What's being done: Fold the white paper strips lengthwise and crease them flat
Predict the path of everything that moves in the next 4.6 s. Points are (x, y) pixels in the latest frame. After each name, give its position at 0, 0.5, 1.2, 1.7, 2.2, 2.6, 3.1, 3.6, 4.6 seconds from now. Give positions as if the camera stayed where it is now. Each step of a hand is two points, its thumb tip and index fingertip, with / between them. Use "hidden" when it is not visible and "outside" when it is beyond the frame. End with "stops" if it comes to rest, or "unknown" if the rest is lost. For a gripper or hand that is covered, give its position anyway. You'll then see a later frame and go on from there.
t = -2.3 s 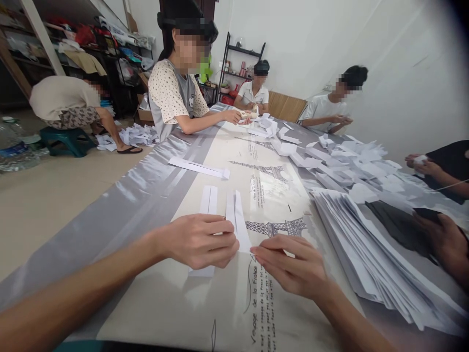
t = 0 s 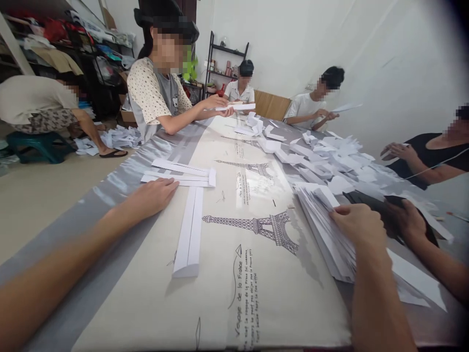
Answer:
folded white paper strip: (180, 179) (181, 165) stops
white paper sheet: (328, 201) (335, 216) (235, 240) (234, 251) (229, 256) (220, 228) (224, 247) (225, 244) (211, 204)
left hand: (174, 190)/(179, 187) (182, 179)/(185, 173) (211, 200)/(217, 224) (217, 212)/(209, 226) (218, 215)/(207, 230) (204, 196)/(198, 211) (206, 199)/(206, 220) (192, 192)/(213, 185) (180, 181)/(177, 182)
right hand: (332, 213)/(333, 212) (331, 207)/(331, 208) (237, 197)/(240, 208) (229, 208)/(224, 202) (223, 219)/(223, 209) (230, 224)/(214, 210) (219, 229)/(211, 220) (219, 230)/(217, 243) (240, 231)/(226, 201)

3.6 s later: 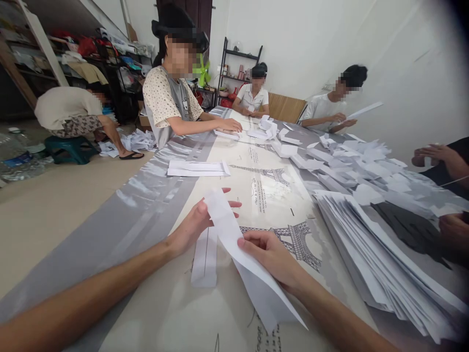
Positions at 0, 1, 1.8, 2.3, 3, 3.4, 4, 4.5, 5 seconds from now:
white paper sheet: (245, 256) (229, 212) (241, 250) (238, 251) (236, 218) (236, 224) (234, 228) stops
left hand: (214, 201)/(231, 193) (197, 187)/(194, 187) (217, 198)/(215, 195) (224, 208)/(220, 208) (200, 198)/(190, 207) (199, 207)/(190, 213) unknown
right hand: (237, 239)/(235, 253) (263, 244)/(246, 209) (248, 231)/(246, 239) (240, 239)/(255, 261) (273, 216)/(286, 234) (273, 225)/(289, 244) (267, 225)/(263, 230) (254, 242)/(249, 243) (255, 229)/(251, 232)

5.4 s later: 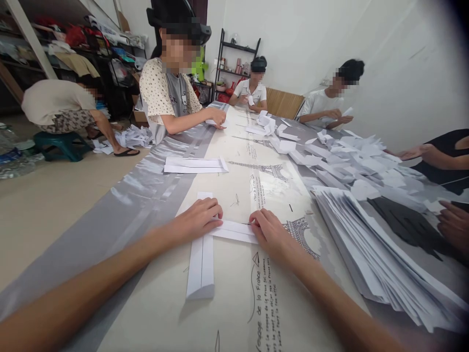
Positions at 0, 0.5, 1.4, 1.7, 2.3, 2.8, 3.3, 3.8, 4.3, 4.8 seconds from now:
white paper sheet: (233, 231) (234, 239) (236, 244) (235, 243) (230, 238) (231, 238) (234, 242) (226, 247) (226, 246) (228, 249)
white paper strip with center seam: (202, 243) (202, 243) (199, 243) (201, 239) (203, 237) (203, 237) (203, 237) (194, 224) (197, 223) (199, 223)
left hand: (223, 220)/(220, 224) (222, 223)/(221, 228) (221, 216)/(220, 205) (217, 220)/(211, 219) (220, 219)/(209, 196) (219, 221)/(215, 208) (224, 222)/(214, 206) (217, 219)/(214, 199) (218, 219)/(215, 218) (231, 237)/(216, 211)
right hand: (256, 224)/(252, 228) (252, 232)/(252, 239) (249, 235)/(256, 249) (250, 237)/(254, 250) (254, 244)/(228, 230) (256, 243)/(229, 230) (244, 240)/(235, 241) (239, 252)/(234, 251) (240, 259)/(251, 272) (245, 258)/(253, 271)

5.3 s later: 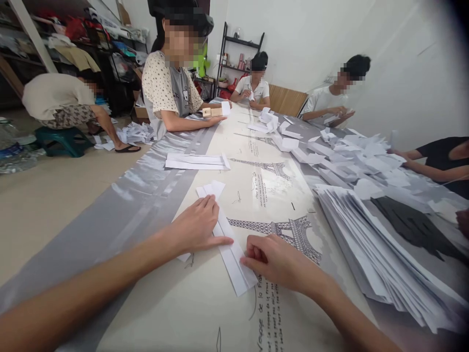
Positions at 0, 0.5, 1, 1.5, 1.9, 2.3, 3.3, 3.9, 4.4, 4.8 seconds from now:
white paper sheet: (228, 247) (226, 245) (228, 247) (227, 246) (225, 240) (223, 235) (246, 243) (251, 260) (251, 260) (247, 257)
left hand: (235, 242)/(218, 211) (236, 242)/(217, 215) (235, 241)/(215, 216) (231, 228)/(215, 213) (211, 195)/(209, 193) (203, 188)/(204, 188) (215, 197)/(214, 203) (219, 219)/(223, 217) (218, 216)/(231, 220) (216, 220)/(218, 228)
right hand: (246, 258)/(257, 263) (254, 275)/(236, 264) (273, 312)/(250, 290) (254, 274)/(233, 253) (258, 284)/(237, 270) (241, 262)/(242, 272) (254, 249)/(261, 257) (248, 245)/(244, 238) (246, 242)/(238, 234) (241, 264)/(228, 236)

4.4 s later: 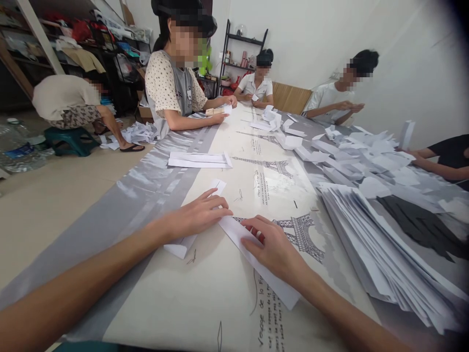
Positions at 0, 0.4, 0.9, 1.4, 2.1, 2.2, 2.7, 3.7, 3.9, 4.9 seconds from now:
white paper sheet: (252, 256) (249, 253) (245, 260) (242, 262) (238, 260) (237, 258) (238, 265) (238, 267) (238, 269) (238, 274)
left hand: (220, 213)/(233, 217) (218, 217)/(220, 225) (219, 216)/(221, 221) (214, 219)/(224, 220) (209, 214)/(215, 214) (209, 214)/(213, 215) (209, 213)/(213, 214) (208, 213)/(214, 213) (209, 214)/(211, 216) (211, 214)/(209, 220)
right hand: (248, 239)/(239, 231) (242, 260)/(229, 233) (238, 255)/(225, 235) (233, 251)/(216, 233) (233, 251)/(217, 235) (234, 251)/(218, 237) (230, 235)/(219, 230) (227, 238)/(215, 220) (227, 238)/(215, 220) (227, 239)/(211, 221)

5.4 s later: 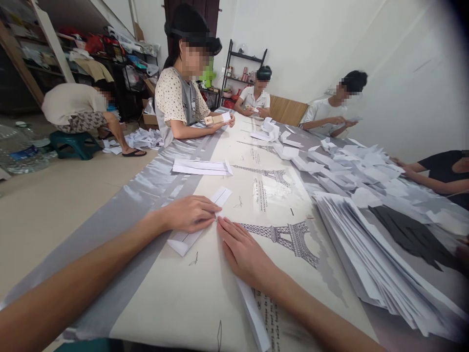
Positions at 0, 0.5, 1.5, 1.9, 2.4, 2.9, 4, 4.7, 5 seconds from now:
white paper sheet: (239, 278) (240, 277) (234, 256) (235, 255) (231, 251) (235, 255) (240, 253) (235, 234) (235, 235)
white paper strip with center seam: (200, 222) (200, 222) (198, 212) (198, 213) (198, 213) (198, 213) (190, 217) (177, 228) (176, 229)
right hand: (227, 242)/(215, 224) (227, 242)/(215, 224) (230, 256)/(223, 238) (233, 255)/(222, 241) (239, 281)/(229, 257) (261, 341)/(250, 299) (270, 280)/(269, 272) (241, 241)/(244, 252) (243, 238)/(248, 252)

